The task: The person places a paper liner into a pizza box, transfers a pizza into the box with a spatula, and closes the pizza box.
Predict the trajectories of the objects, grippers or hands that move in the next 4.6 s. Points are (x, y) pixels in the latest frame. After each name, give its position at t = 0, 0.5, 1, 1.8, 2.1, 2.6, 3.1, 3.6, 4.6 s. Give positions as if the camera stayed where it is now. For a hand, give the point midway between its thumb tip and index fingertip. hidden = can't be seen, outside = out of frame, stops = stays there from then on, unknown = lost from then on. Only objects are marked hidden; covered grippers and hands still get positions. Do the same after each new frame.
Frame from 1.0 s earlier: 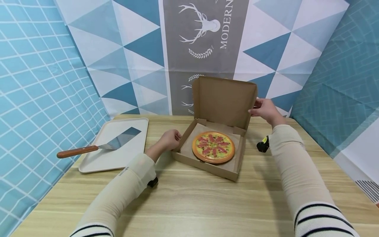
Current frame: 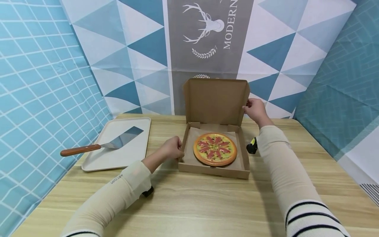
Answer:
left hand: (178, 152) (177, 147) (180, 123) (181, 98) (180, 98) (181, 93) (183, 96) (183, 102) (180, 117)
right hand: (241, 105) (241, 106) (242, 107) (242, 105) (242, 103) (241, 97) (242, 98) (243, 105) (245, 118)

